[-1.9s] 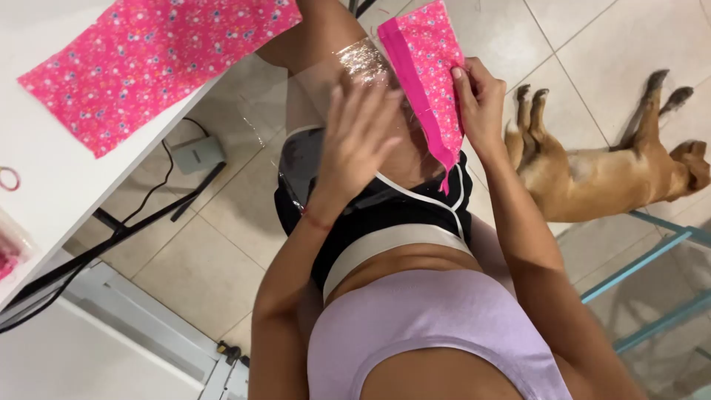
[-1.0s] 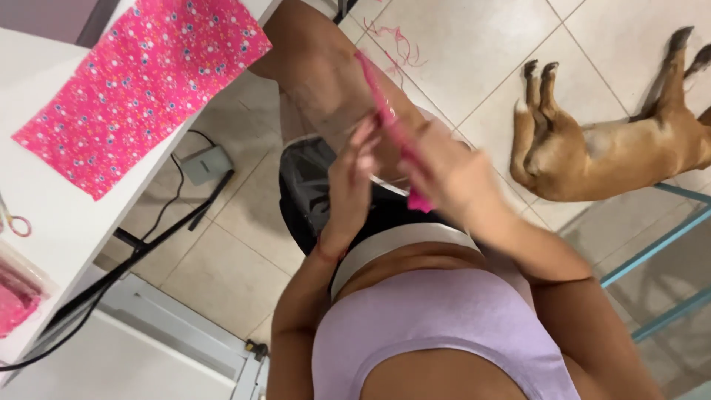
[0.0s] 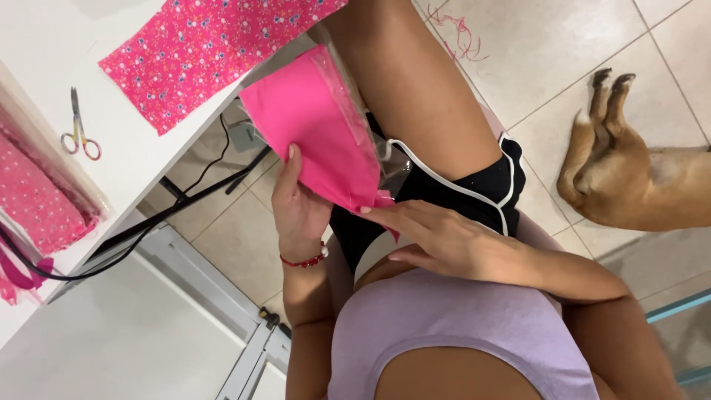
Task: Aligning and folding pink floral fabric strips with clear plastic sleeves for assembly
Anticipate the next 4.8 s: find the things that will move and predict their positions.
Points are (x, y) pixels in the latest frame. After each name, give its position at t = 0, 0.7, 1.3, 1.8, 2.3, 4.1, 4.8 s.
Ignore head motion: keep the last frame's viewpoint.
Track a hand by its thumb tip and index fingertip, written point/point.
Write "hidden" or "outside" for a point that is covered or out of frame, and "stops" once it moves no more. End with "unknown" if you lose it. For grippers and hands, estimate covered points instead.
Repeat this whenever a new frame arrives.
clear plastic panel with pink floral band and magenta trim: (317, 128) (312, 140) (342, 107) (476, 92) (471, 101) (523, 78) (412, 157)
left hand: (290, 146)/(306, 129) (284, 157)/(300, 138) (333, 155)/(335, 107) (357, 95)/(308, 67) (346, 105)/(315, 85) (459, 215)/(453, 208) (330, 114)/(326, 106)
right hand: (392, 253)/(366, 215) (384, 260)/(356, 228) (380, 224)/(384, 185) (513, 128)/(509, 104) (492, 157)/(488, 136) (425, 57)/(418, 64) (488, 60)/(479, 43)

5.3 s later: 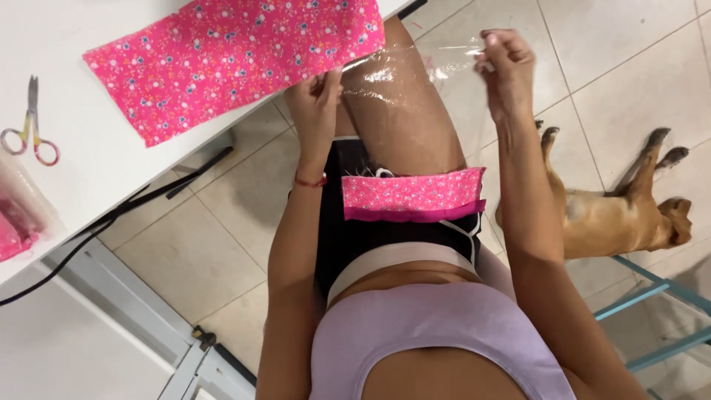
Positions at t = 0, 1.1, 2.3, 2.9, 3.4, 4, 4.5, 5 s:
clear plastic panel with pink floral band and magenta trim: (411, 178) (397, 173) (389, 179) (406, 177) (408, 169) (405, 174) (410, 181) (408, 181)
left hand: (340, 68)/(337, 93) (344, 56)/(341, 53) (338, 99)/(344, 94) (337, 83)/(337, 77) (372, 93)/(366, 64) (397, 86)/(404, 77) (387, 142)/(397, 131) (374, 140)/(404, 129)
right hand: (488, 38)/(486, 39) (421, 52)/(420, 42) (354, 89)/(360, 86) (435, 36)/(423, 43) (462, 56)/(473, 55) (406, 73)/(416, 68) (438, 110)/(438, 113) (426, 113)/(427, 122)

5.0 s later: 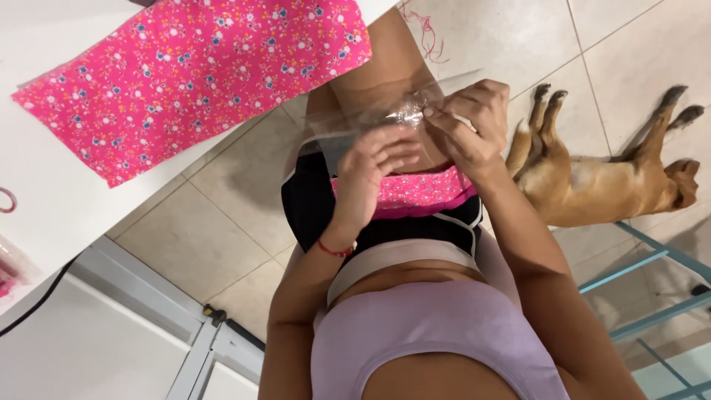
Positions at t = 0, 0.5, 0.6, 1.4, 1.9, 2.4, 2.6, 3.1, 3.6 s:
pink floral fabric rectangle: (198, 78) (198, 78) (198, 78) (198, 78) (198, 78) (198, 78) (198, 78) (199, 62) (273, 67)
left hand: (370, 141)/(403, 124) (384, 137)/(402, 126) (386, 141)/(402, 129) (386, 145)/(402, 135) (377, 144)/(400, 137) (385, 148)/(404, 137) (361, 120)/(349, 77) (283, 97)/(263, 77) (296, 125)/(261, 92)
right hand: (427, 107)/(429, 117) (426, 143)/(427, 134) (422, 141)/(424, 137) (421, 145)/(422, 140) (548, 86)/(507, 100) (479, 94)/(468, 99) (480, 92)/(460, 54) (364, 42)/(357, 64) (417, 37)/(401, 43)

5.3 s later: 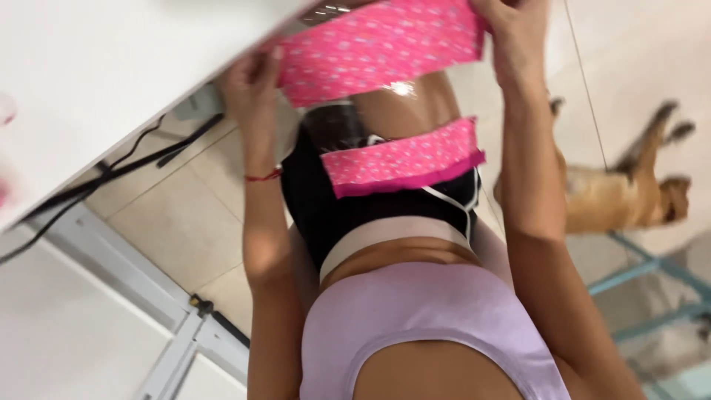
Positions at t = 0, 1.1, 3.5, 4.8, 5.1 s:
clear plastic panel with pink floral band and magenta trim: (402, 150) (397, 151) (436, 158) (406, 232) (406, 232)
pink floral fabric rectangle: (380, 50) (390, 45) (366, 86) (359, 105) (359, 105)
left hand: (276, 50)/(274, 50) (289, 46)/(294, 34) (311, 154)/(312, 149) outside (178, 253)/(173, 270)
right hand: outside outside outside (379, 105)/(372, 71) (278, 209)/(244, 187)

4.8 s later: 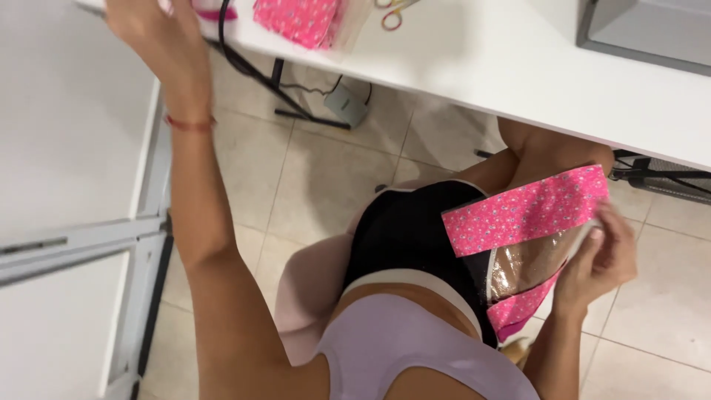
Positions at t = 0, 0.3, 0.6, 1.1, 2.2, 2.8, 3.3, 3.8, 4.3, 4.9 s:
magenta ribbon strip: hidden (434, 118) (544, 247) (537, 208) (531, 192) (553, 214) (574, 238) (584, 242) (564, 250) (563, 275)
magenta ribbon strip: hidden (453, 118) (586, 242) (523, 249) outside outside outside hidden hidden hidden
left hand: outside (459, 188)/(464, 193) (523, 190)/(535, 187) (544, 223)/(549, 188) outside (571, 223)/(585, 222) (562, 217)/(583, 194) (580, 236)/(586, 233) (583, 220)/(583, 219) (589, 243)/(589, 243)
right hand: (595, 230)/(593, 211) (491, 223)/(523, 195) (519, 223)/(544, 211) (533, 195)/(560, 195) (518, 196)/(533, 180) (570, 213)/(562, 211) (564, 233)/(579, 223) (587, 243)/(585, 239) (559, 261)/(557, 254) (547, 249)/(552, 236)

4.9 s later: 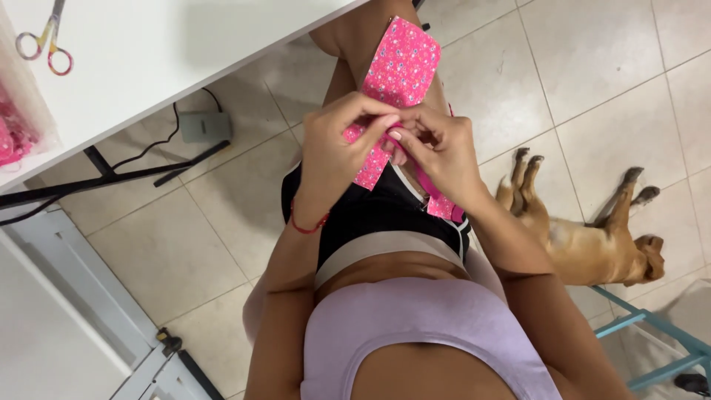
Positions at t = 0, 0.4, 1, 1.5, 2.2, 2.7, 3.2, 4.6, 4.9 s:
clear plastic panel with pink floral band and magenta trim: (441, 202) (441, 202) (441, 202) (441, 202) (407, 164) (430, 162) (343, 101) (414, 158) (407, 120)
pink floral fabric rectangle: (391, 94) (391, 94) (391, 94) (391, 94) (378, 105) (422, 89) (358, 135) (428, 143) (425, 124)
magenta ribbon strip: (409, 153) (398, 165) (404, 148) (417, 170) (423, 66) (496, 71) hidden (491, 187) (478, 139)
left hand: (397, 113)/(397, 112) (347, 95)/(352, 98) (324, 106)/(325, 108) (376, 192)/(374, 186) (342, 167)/(340, 164) (365, 123)/(366, 121) (319, 153)/(326, 164) (371, 121)/(370, 119) (373, 115)/(372, 117)
right hand: (385, 139)/(381, 125) (409, 183)/(404, 186) (492, 184)/(484, 179) (385, 182)/(383, 169) (425, 57)/(424, 57) (495, 48)/(493, 49) unknown

